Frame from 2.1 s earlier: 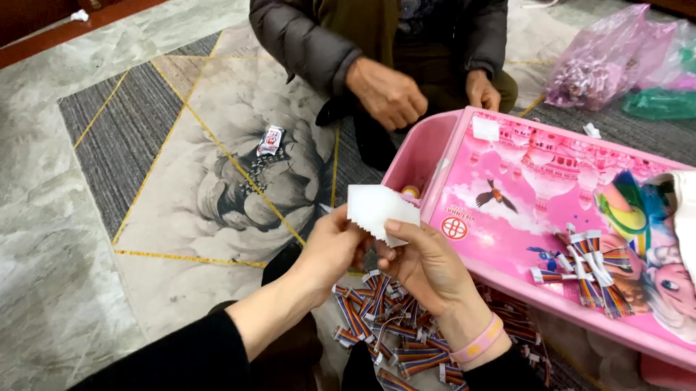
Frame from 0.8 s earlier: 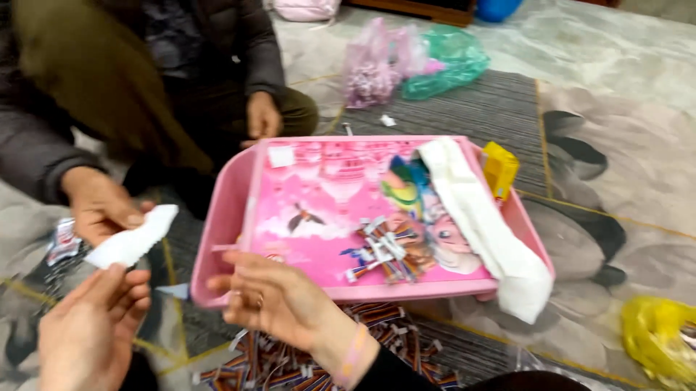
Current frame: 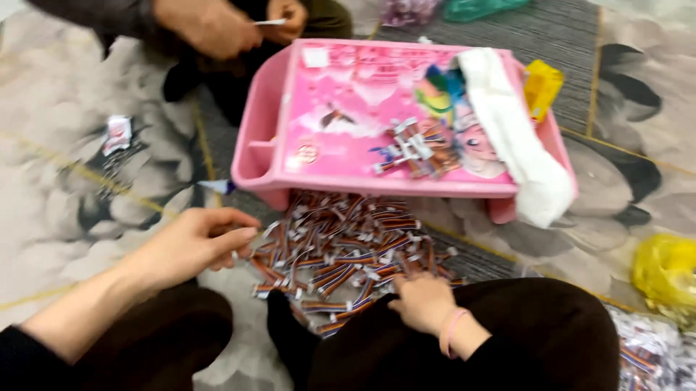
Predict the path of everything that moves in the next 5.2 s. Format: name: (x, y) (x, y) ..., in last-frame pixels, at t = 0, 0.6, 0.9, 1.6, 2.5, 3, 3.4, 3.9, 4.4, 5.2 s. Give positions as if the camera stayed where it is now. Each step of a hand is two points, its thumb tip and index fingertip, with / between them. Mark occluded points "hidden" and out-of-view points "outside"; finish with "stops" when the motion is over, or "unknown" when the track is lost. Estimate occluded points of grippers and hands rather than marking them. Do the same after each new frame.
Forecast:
pile of multicolored ribbon cables: (343, 255) (359, 245) (346, 235) (351, 232) (348, 231) (356, 229) (364, 228) (332, 222) (356, 253) (331, 248)
left hand: (246, 236)/(259, 234) (246, 289)/(255, 290) (243, 289)/(255, 290) (254, 288)/(263, 288) (294, 276)/(295, 273) (330, 248)/(340, 255) (354, 256)/(354, 261) (312, 270)/(313, 274) (305, 239)/(309, 246) (363, 294)/(363, 285)
right hand: (394, 306)/(400, 289) (403, 288)/(376, 298) (358, 263)/(353, 273) (322, 274)/(312, 266) (398, 244)/(407, 244) unknown

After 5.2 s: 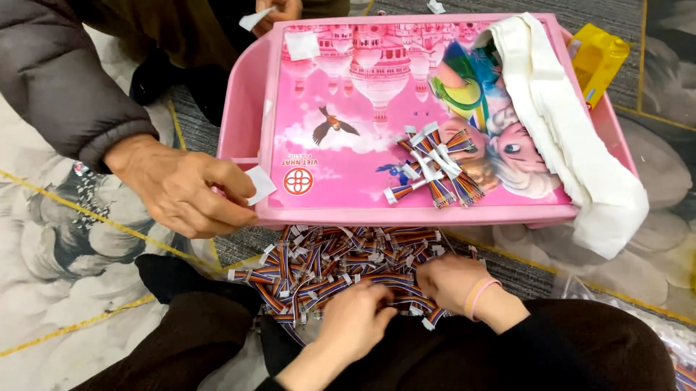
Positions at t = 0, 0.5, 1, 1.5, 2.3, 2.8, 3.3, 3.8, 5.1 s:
pile of multicolored ribbon cables: (348, 272) (348, 265) (347, 244) stops
multicolored ribbon cable with white connectors: hidden (433, 303) (418, 270) (398, 267) (396, 266) (416, 256) (414, 252) (409, 244) (380, 277)
white tape square: (259, 185) (259, 185) (259, 185) (259, 185) (251, 187) (376, 253) (394, 254) (398, 253) (382, 271)
left hand: (388, 316)/(386, 303) (391, 299)/(387, 292) (413, 306)/(394, 277) (391, 273)/(405, 250) (237, 185)/(238, 189) (370, 257)/(368, 254) (381, 261)/(378, 262) (395, 263)/(386, 255) (376, 309)/(386, 300)
right hand: (434, 293)/(434, 294) (429, 282)/(429, 301) (413, 282)/(398, 283) (406, 284)/(391, 299) (406, 272)/(392, 275) (424, 266)/(409, 258) (420, 264)/(404, 257) (412, 274)/(405, 252) (399, 310)/(395, 302)

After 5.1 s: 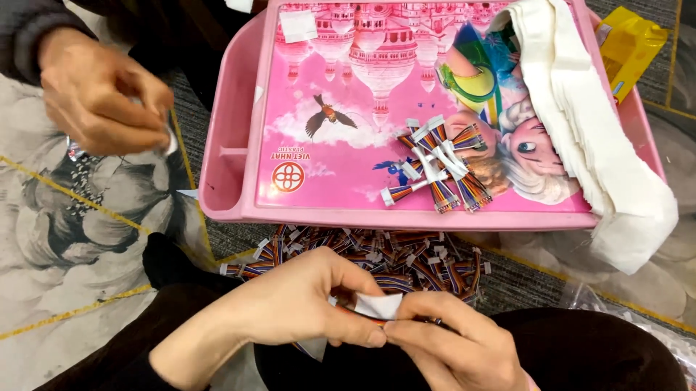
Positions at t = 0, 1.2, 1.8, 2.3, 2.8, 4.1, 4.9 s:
multicolored ribbon cable with white connectors: (375, 313) (373, 317) (406, 253) (385, 180) stops
white tape square: (377, 306) (373, 318) (406, 253) (385, 180) stops
multicolored ribbon cable with white connectors: hidden hidden hidden (446, 319) (417, 308) (398, 321) (403, 292)
left hand: (371, 342)/(384, 328) (367, 336)/(363, 330) (372, 258)/(388, 240) (392, 239)/(396, 223) (393, 303)/(394, 270) (392, 322)/(401, 318) (224, 183)/(224, 154)
right hand: (398, 339)/(394, 332) (394, 336)/(387, 322) (445, 282)/(434, 269) (437, 279)/(449, 271) (412, 297)/(398, 298) (412, 327)/(391, 338) (415, 303)/(396, 300)

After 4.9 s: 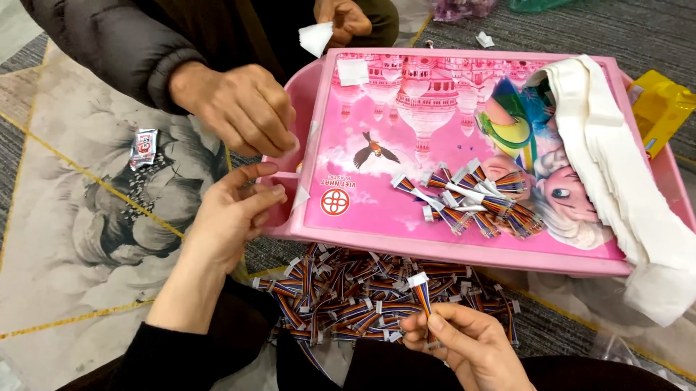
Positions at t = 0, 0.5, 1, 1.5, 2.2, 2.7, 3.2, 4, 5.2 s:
multicolored ribbon cable with white connectors: (426, 310) (424, 307) (421, 308) (441, 316) (427, 300) (419, 290) (409, 322) (419, 335) (425, 157)
white tape square: (300, 195) (300, 195) (290, 200) (395, 273) (421, 314) (408, 293) (411, 318) (418, 331) hidden
left hand: (276, 195)/(276, 170) (284, 222)/(280, 207) (270, 209)/(267, 207) (386, 300)/(378, 292) (425, 320)/(419, 320) (431, 298)/(419, 306) (405, 344)/(407, 347) (395, 335)/(385, 331) (426, 151)/(397, 106)
right hand: (438, 321)/(420, 317) (436, 320)/(418, 312) (432, 322)/(414, 315) (445, 331)/(429, 334) (439, 327)/(425, 307) (435, 327)/(434, 313) (422, 353)/(428, 349) (417, 350)/(414, 332) (441, 315)/(435, 296)

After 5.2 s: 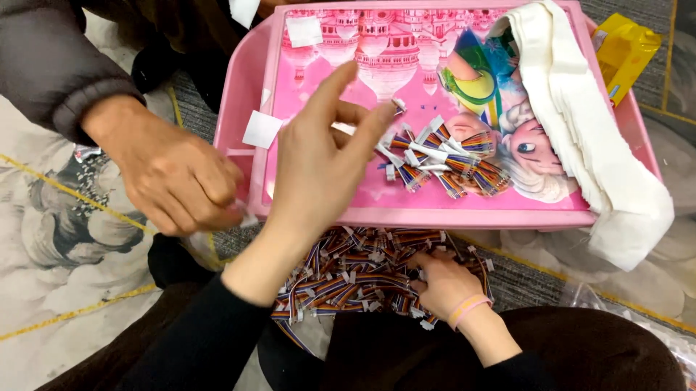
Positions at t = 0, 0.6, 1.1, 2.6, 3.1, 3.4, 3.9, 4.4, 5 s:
multicolored ribbon cable with white connectors: (387, 122) (371, 130) stops
multicolored ribbon cable with white connectors: hidden (391, 290) (386, 286) (402, 242) (406, 263) (410, 262) (414, 258) (409, 267) (430, 263)
white tape square: (246, 215) (246, 215) (246, 215) (375, 248) (378, 253) (383, 251) (384, 246) (381, 271) (400, 263)
left hand: (387, 114)/(355, 65) (370, 291)/(377, 287) (380, 281)/(394, 278) (411, 293)/(420, 277) unknown
right hand: (421, 284)/(415, 266) (409, 286)/(392, 294) (393, 302)/(376, 308) (412, 289)/(401, 276) (408, 275)/(397, 267) (410, 275)/(402, 265) (416, 272)/(407, 265) (420, 278)/(407, 271) (437, 271)/(425, 259)

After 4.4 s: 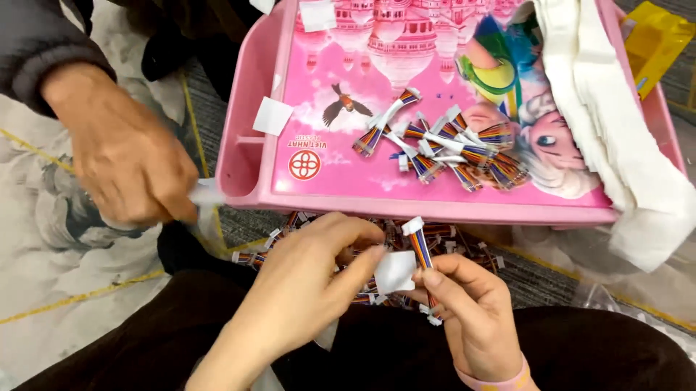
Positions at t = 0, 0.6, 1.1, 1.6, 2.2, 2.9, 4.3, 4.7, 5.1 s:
multicolored ribbon cable with white connectors: (424, 266) (448, 263) (433, 262) (408, 263) (400, 280) (407, 308) (406, 290) (368, 122) (370, 127)
white tape square: (395, 272) (416, 266) (412, 278) (398, 274) (401, 273) (398, 306) (410, 289) (368, 122) (369, 125)
left hand: (380, 263)/(378, 255) (415, 273)/(413, 261) (401, 277)/(390, 277) (408, 270)/(390, 276) (382, 308)/(395, 308) (379, 315)/(385, 313) (403, 308)/(420, 285) (379, 119)/(348, 67) (363, 262)/(370, 254)
right hand: (436, 278)/(423, 270) (456, 272)/(442, 259) (437, 276)/(426, 259) (427, 292)/(406, 267) (418, 302)/(421, 292) (409, 319)/(411, 293) (424, 296)/(401, 304) (470, 247)/(456, 230) (424, 263)/(416, 251)

